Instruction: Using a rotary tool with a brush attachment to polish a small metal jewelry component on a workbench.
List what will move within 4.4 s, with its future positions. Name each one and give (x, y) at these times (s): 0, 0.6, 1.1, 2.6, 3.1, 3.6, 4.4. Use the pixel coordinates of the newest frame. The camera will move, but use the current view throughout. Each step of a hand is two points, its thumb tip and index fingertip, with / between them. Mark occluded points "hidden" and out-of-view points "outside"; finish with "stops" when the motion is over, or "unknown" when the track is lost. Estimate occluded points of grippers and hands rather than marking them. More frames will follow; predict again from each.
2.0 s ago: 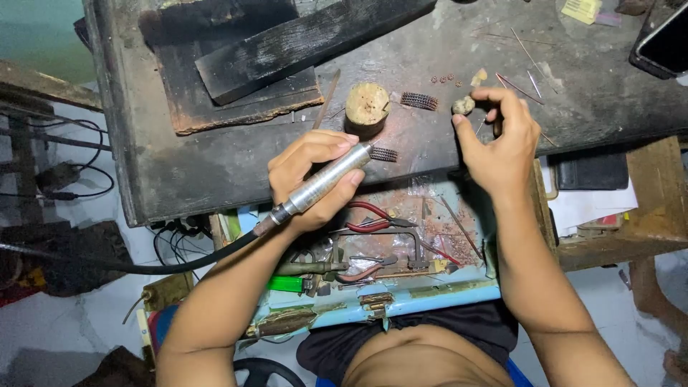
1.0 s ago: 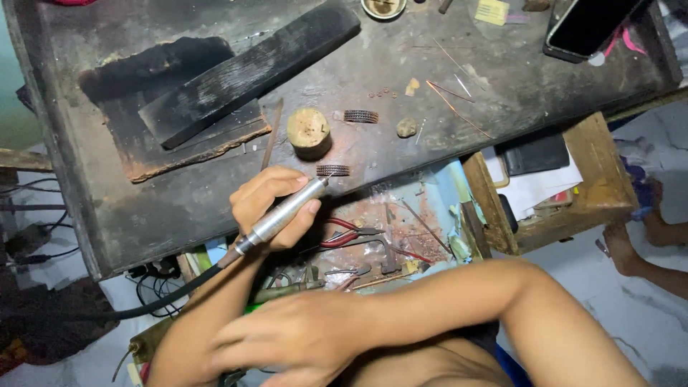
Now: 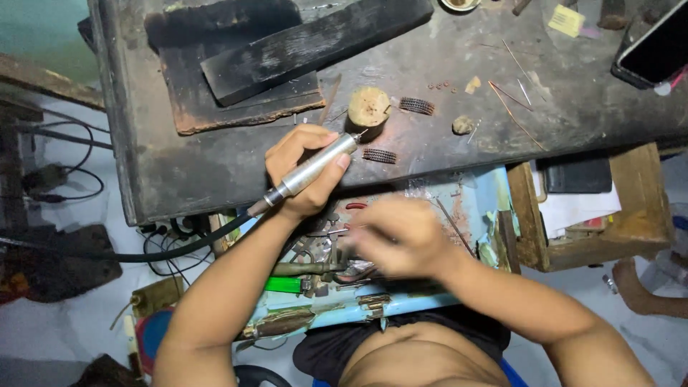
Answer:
silver rotary tool handpiece with flexible shaft: (313, 168) (317, 175) (336, 177) (344, 174) stops
curved studded metal jewelry piece: (380, 156) (383, 143) (376, 115) (381, 117) stops
left hand: (347, 153)/(335, 146) (350, 158)/(334, 142) (363, 156)/(348, 144) (370, 149)/(356, 141) stops
right hand: (356, 228)/(350, 229) (399, 158)/(401, 141) (389, 125)/(392, 111) (387, 124)/(396, 112) (387, 127)/(397, 115) stops

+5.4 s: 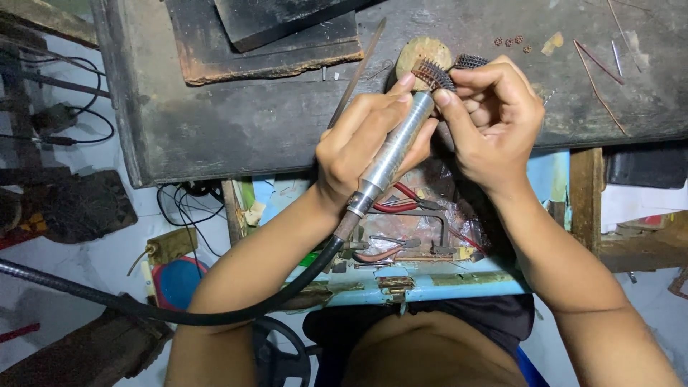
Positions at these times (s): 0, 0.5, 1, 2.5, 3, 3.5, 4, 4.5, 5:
silver rotary tool handpiece with flexible shaft: (392, 152) (386, 153) (391, 153) (367, 164) (379, 162) (381, 161) (374, 164) (353, 161) (381, 185)
curved studded metal jewelry piece: (434, 73) (435, 74) (436, 74) (433, 77) (433, 72) (433, 76) (444, 80) (448, 130) (448, 130)
small gray-green waxy lump: hidden hidden hidden hidden hidden hidden (544, 93) (544, 93) (485, 135)
left hand: (429, 120)/(409, 104) (424, 121)/(404, 111) (428, 123)/(406, 110) (404, 139)/(383, 123) (415, 139)/(397, 122) (416, 138)/(401, 119) (409, 143)/(393, 123) (397, 133)/(377, 117) (427, 177)/(417, 155)
right hand: (441, 94)/(454, 83) (442, 93)/(455, 84) (443, 94)/(456, 84) (445, 102)/(462, 81) (443, 94)/(458, 77) (441, 101)/(459, 74) (448, 105)/(465, 84) (475, 128)/(486, 108) (467, 148)/(480, 121)

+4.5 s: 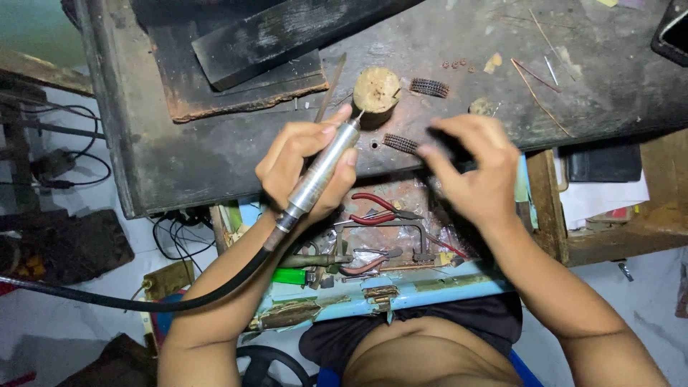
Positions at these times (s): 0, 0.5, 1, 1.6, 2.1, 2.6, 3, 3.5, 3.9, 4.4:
silver rotary tool handpiece with flexible shaft: (320, 175) (347, 194) (352, 203) (330, 187) (319, 169) (330, 183) (351, 180) (356, 178) stops
curved studded metal jewelry piece: (402, 144) (402, 144) (402, 144) (402, 144) (402, 144) (389, 113) (384, 105) stops
small gray-green waxy lump: (480, 108) (432, 145) (413, 158) (496, 93) (513, 78) stops
left hand: (355, 149)/(338, 137) (386, 184)/(375, 166) (391, 193)/(382, 174) (362, 180)/(350, 156) (353, 149)/(334, 129) (361, 160)/(346, 144) (382, 155)/(369, 142) (382, 149)/(372, 138) (383, 149)/(366, 132) (384, 147)/(368, 133)
right hand: (430, 142)/(436, 124) (423, 158)/(428, 134) (407, 168)/(412, 145) (490, 107)/(496, 82) (463, 120)/(473, 92) (403, 125)/(410, 102) (399, 119)/(407, 103) (399, 117)/(408, 105) (400, 122)/(409, 113) (399, 122)/(409, 114)

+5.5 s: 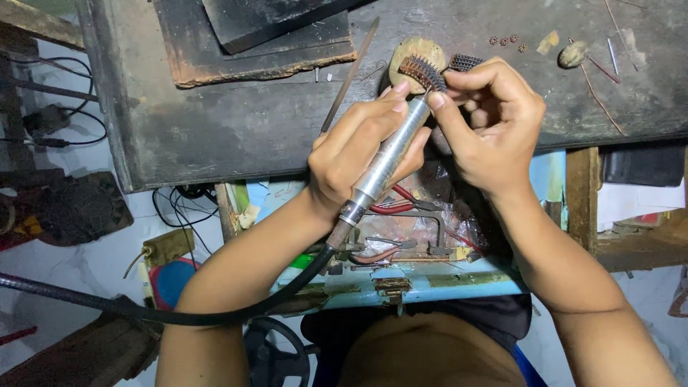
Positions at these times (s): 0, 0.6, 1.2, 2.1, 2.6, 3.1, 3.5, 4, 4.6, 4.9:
silver rotary tool handpiece with flexible shaft: (387, 159) (387, 156) (374, 160) (317, 155) (331, 165) (385, 171) (389, 164) (394, 163) (385, 162) (387, 163)
curved studded metal jewelry piece: (424, 72) (422, 71) (429, 73) (456, 119) (441, 90) (426, 77) stops
left hand: (421, 127)/(402, 111) (424, 128)/(404, 108) (413, 128)/(394, 110) (361, 130)/(332, 104) (380, 142)/(342, 106) (419, 146)/(404, 126) (420, 138)/(407, 114) (426, 134)/(410, 113) (420, 138)/(403, 119) (421, 135)/(402, 123)
right hand: (436, 98)/(449, 88) (436, 98)/(448, 87) (443, 100)/(453, 84) (472, 143)/(486, 113) (457, 114)/(466, 87) (440, 98)/(450, 81) stops

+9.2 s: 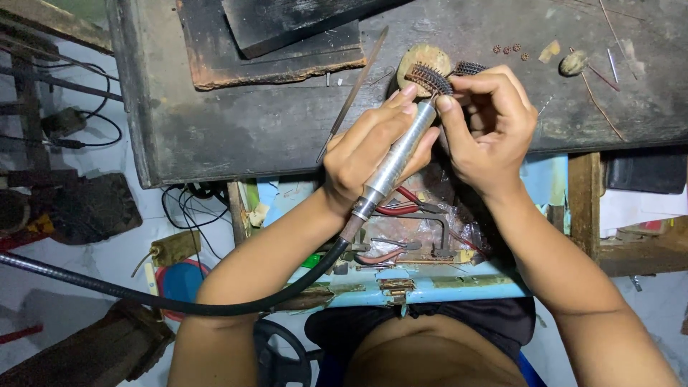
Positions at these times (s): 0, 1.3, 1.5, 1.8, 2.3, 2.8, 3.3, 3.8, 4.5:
silver rotary tool handpiece with flexible shaft: (397, 159) (397, 158) (397, 157) (397, 159) (398, 152) (342, 172) (322, 127) stops
curved studded metal jewelry piece: (430, 77) (431, 77) (432, 77) (430, 78) (431, 77) (437, 86) (462, 142) (468, 150) (483, 137)
left hand: (430, 127)/(412, 112) (431, 129)/(413, 111) (431, 128)/(412, 110) (430, 129)/(412, 111) (429, 128)/(411, 107) (379, 136)/(360, 125) (357, 96)/(332, 76) (359, 94)/(333, 75) (361, 93)/(336, 71)
right hand: (441, 98)/(453, 87) (443, 99)/(453, 86) (442, 99)/(453, 86) (441, 99)/(453, 86) (441, 100)/(450, 87) (456, 106)/(466, 81) (485, 167)/(500, 137) (494, 175)/(506, 139) (511, 163)/(576, 126)

